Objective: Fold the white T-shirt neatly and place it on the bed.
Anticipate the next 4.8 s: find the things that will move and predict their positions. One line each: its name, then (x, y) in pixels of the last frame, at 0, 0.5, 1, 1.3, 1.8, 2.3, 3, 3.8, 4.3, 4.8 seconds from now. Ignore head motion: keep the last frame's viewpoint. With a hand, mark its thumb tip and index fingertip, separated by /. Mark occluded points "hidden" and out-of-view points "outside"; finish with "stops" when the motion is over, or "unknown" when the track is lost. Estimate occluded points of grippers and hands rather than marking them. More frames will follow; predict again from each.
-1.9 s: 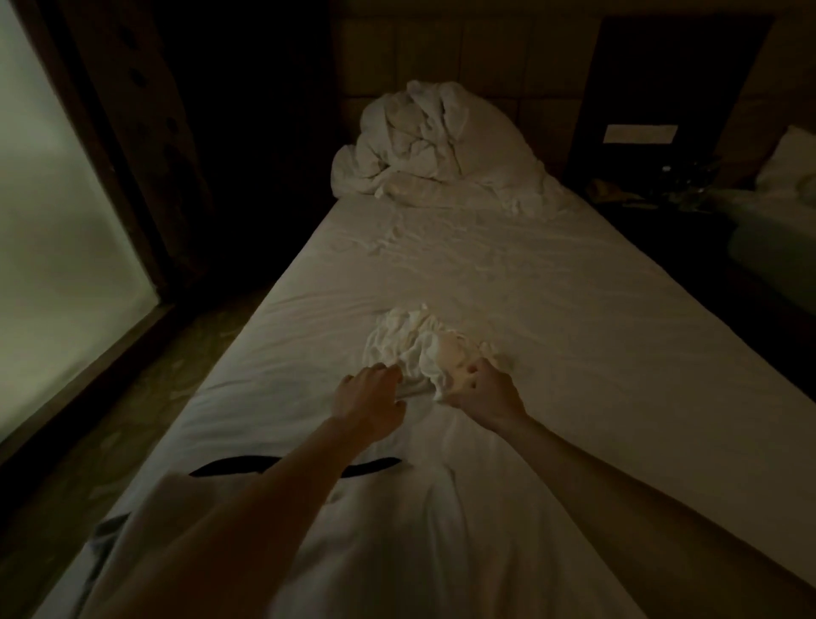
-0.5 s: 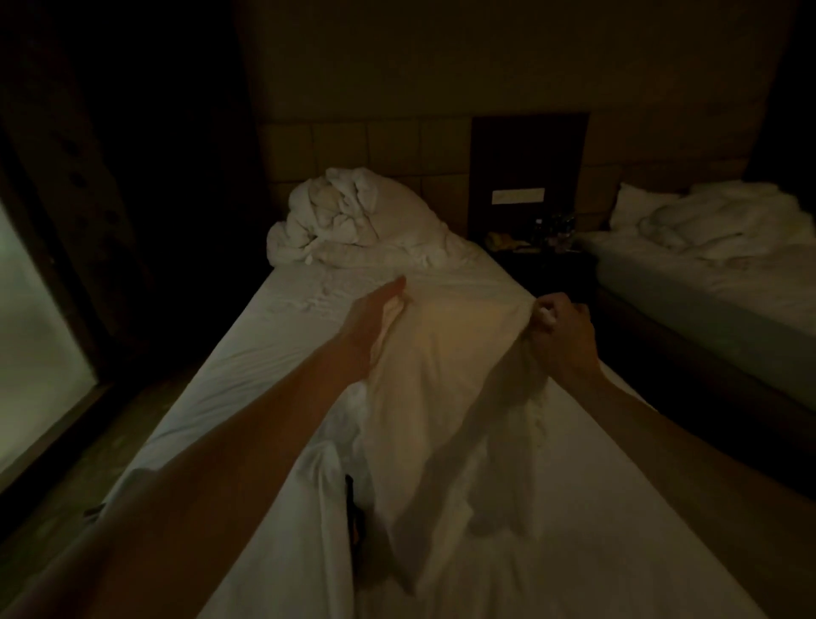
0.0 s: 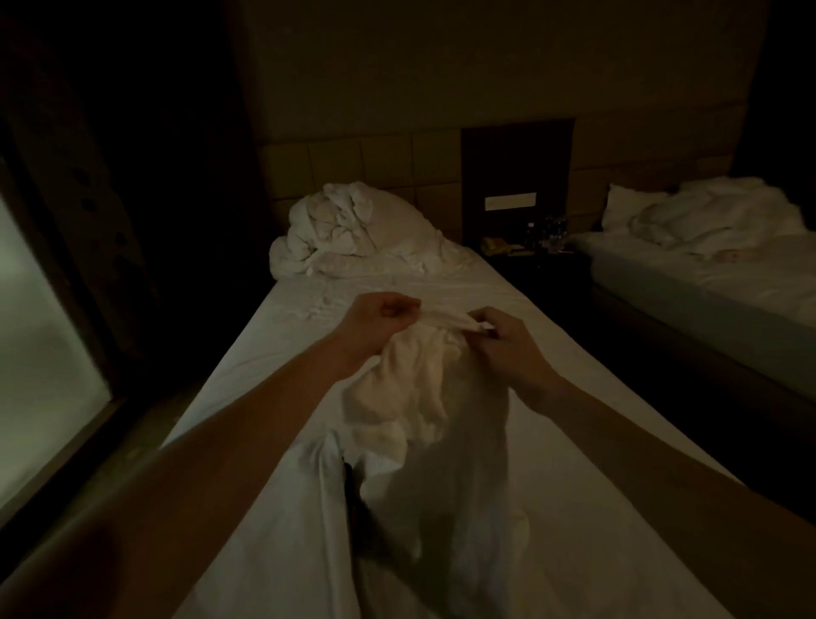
white T-shirt: (433, 440) (455, 417) (433, 404) (438, 404) (418, 445) (431, 408) (423, 366) (468, 355) (432, 398) (435, 445)
left hand: (418, 313)/(424, 307) (398, 330)/(392, 327) (414, 313)/(392, 300) (410, 386)/(407, 380) (390, 334)/(384, 326) (366, 329)/(351, 340) (306, 236)/(300, 251) (330, 106)/(291, 143) (379, 313)/(380, 317) (394, 366)/(388, 369)
right hand: (466, 329)/(458, 323) (492, 288)/(478, 292) (422, 304)/(429, 286) (463, 287)/(456, 276) (423, 388)/(436, 386) (499, 306)/(492, 295) (520, 245)/(519, 227) (565, 106)/(574, 119) (470, 305)/(477, 310) (463, 369)/(473, 369)

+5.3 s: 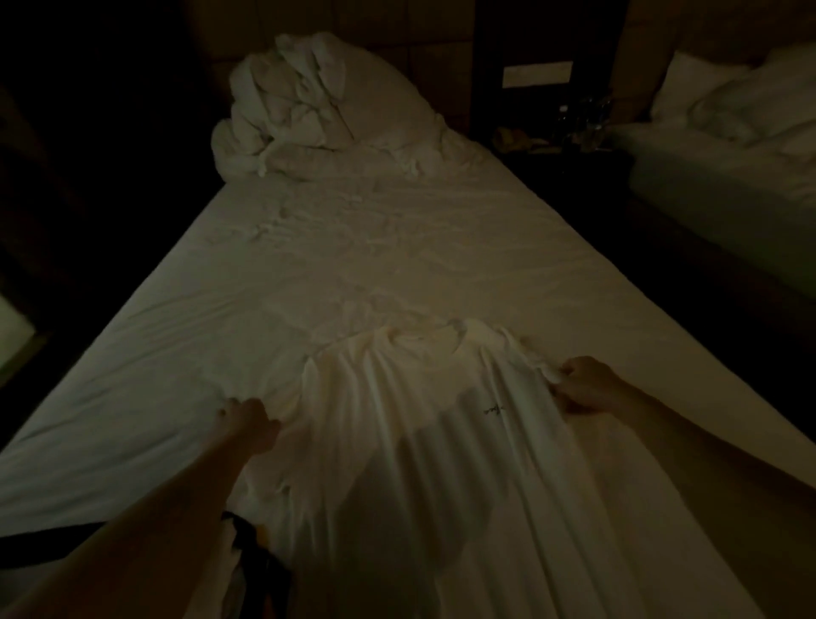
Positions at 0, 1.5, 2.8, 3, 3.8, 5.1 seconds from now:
white T-shirt: (433, 472) (458, 545) outside outside outside (419, 421)
left hand: (277, 413)/(249, 410) (375, 504)/(361, 499) outside outside outside (371, 352)/(358, 355)
right hand: (544, 374)/(557, 388) (479, 425)/(478, 413) outside outside outside (473, 339)/(486, 327)

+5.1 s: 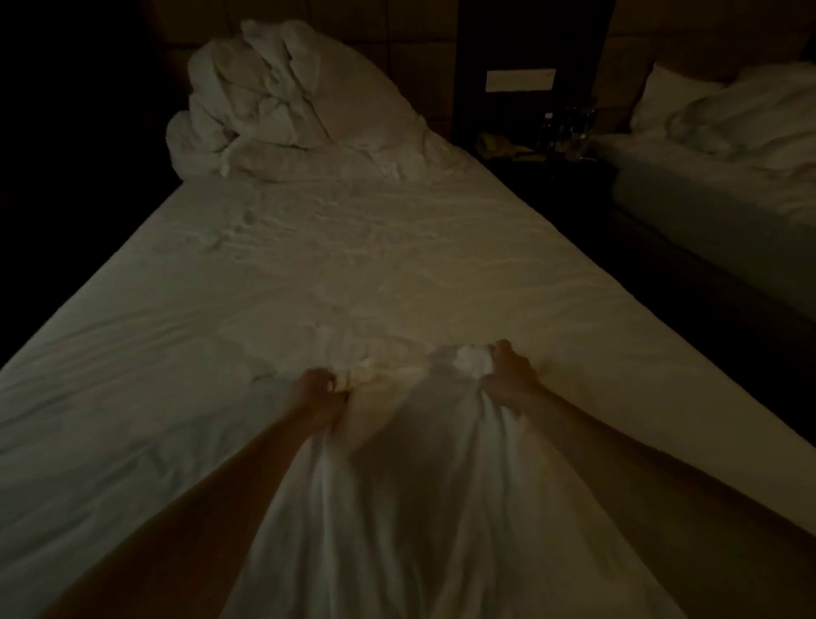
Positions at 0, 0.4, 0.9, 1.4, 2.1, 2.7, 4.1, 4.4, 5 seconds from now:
white T-shirt: (414, 479) (442, 480) hidden hidden hidden outside outside stops
left hand: (354, 392)/(337, 396) (332, 369)/(333, 359) unknown
right hand: (477, 374)/(489, 357) (517, 355)/(518, 327) unknown

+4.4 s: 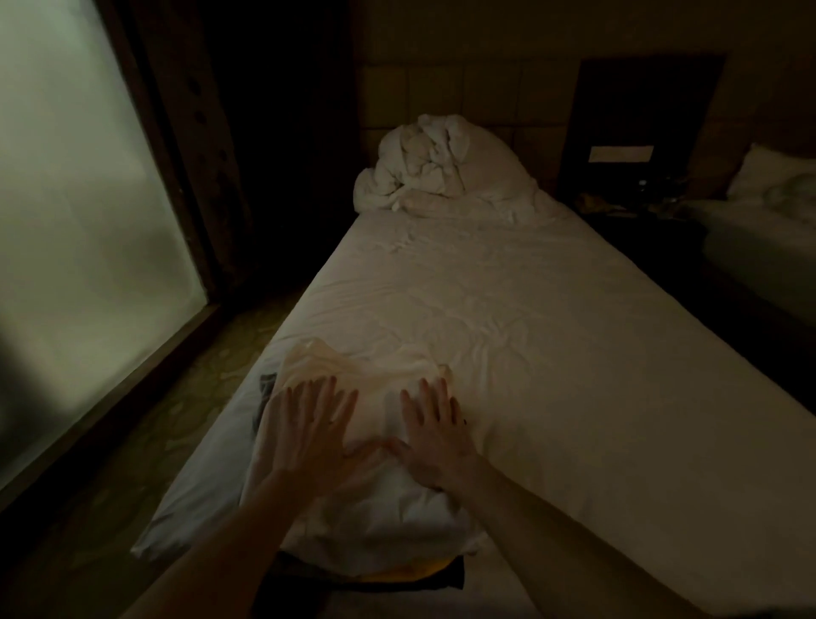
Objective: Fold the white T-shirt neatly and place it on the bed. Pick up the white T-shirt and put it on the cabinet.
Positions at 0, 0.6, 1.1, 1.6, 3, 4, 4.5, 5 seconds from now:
white T-shirt: (367, 453) (367, 453) (367, 453) (367, 453) (369, 464) (351, 451) (377, 457) (371, 424)
left hand: (372, 436)/(350, 397) (349, 413)/(313, 377) (335, 410)/(318, 374) (296, 416)/(264, 363) (313, 434)/(278, 433) (316, 423)/(295, 407) (347, 453)/(341, 416) (312, 390)/(301, 396)
right hand: (379, 435)/(406, 385) (398, 414)/(432, 378) (400, 410)/(435, 374) (403, 401)/(456, 374) (391, 409)/(440, 401) (359, 406)/(381, 391) (389, 411)/(408, 383) (402, 367)/(420, 377)

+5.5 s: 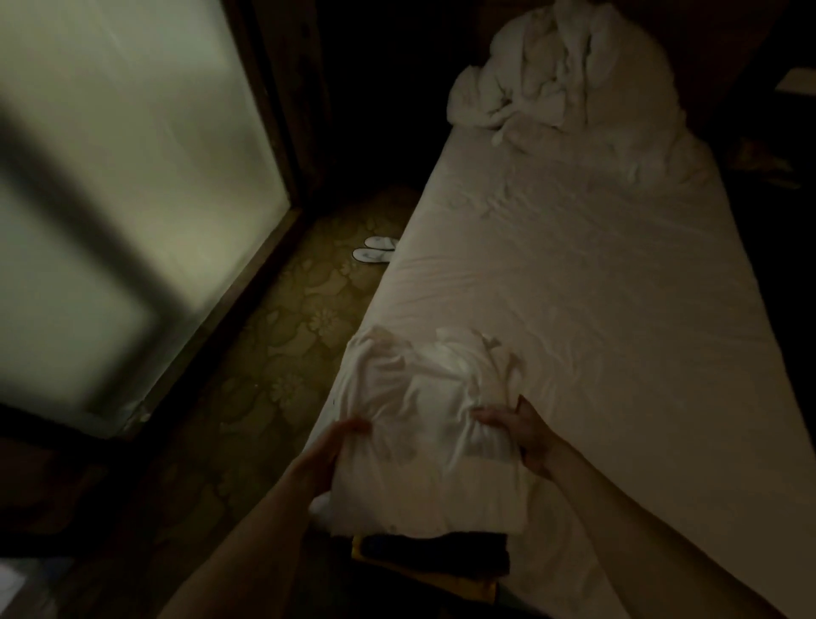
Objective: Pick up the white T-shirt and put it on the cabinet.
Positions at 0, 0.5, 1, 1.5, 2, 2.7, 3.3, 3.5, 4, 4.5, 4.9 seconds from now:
white T-shirt: (430, 437) (351, 424) (316, 460) (364, 483) (378, 487) (374, 478) (365, 407) (350, 390) (213, 429) outside outside
left hand: (382, 427)/(370, 427) (296, 414)/(281, 397) (263, 448)/(257, 416) (323, 480)/(314, 446) (348, 474)/(333, 453) (340, 473)/(334, 458) (322, 404)/(314, 387) (299, 379)/(279, 364) (134, 435)/(111, 437) outside outside
right hand: (471, 420)/(476, 403) (390, 373)/(409, 359) (359, 411)/(411, 377) (400, 459)/(435, 431) (395, 471)/(452, 458) (411, 465)/(434, 459) (408, 376)/(427, 357) (394, 351)/(404, 332) (253, 361)/(276, 331) outside outside

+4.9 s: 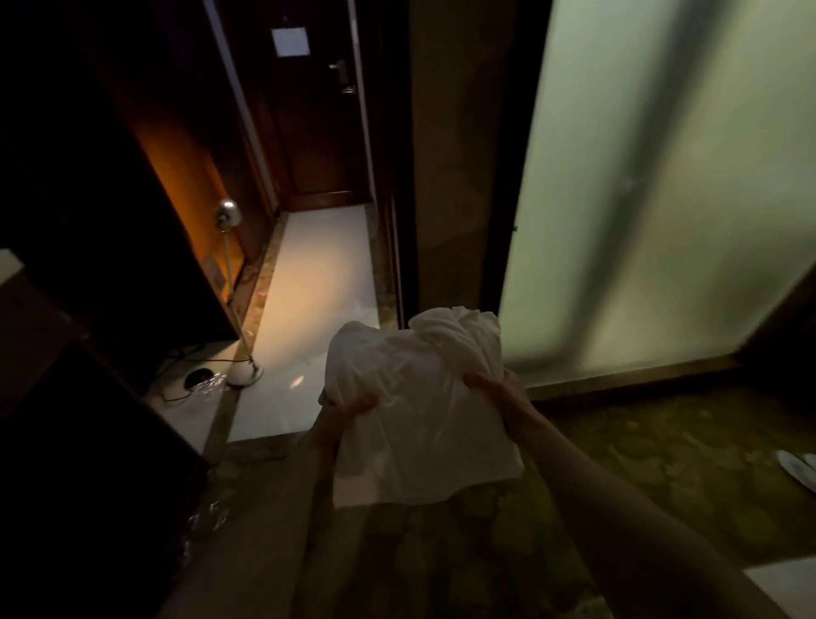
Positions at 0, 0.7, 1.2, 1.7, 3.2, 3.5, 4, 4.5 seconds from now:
white T-shirt: (421, 408) (323, 318) (275, 266) (269, 234) (281, 166) (288, 155) (270, 152) (235, 147)
left hand: (384, 393)/(347, 383) (284, 316)/(283, 323) (243, 263)/(240, 269) (239, 224)/(238, 235) (262, 154)/(260, 167) (269, 145)/(259, 159) (251, 148)/(245, 164) (221, 144)/(217, 158)
right hand: (458, 369)/(475, 364) (348, 282)/(362, 286) (294, 229)/(316, 242) (289, 206)/(302, 212) (295, 152)/(301, 156) (299, 141)/(305, 146) (275, 134)/(281, 140) (236, 133)/(239, 138)

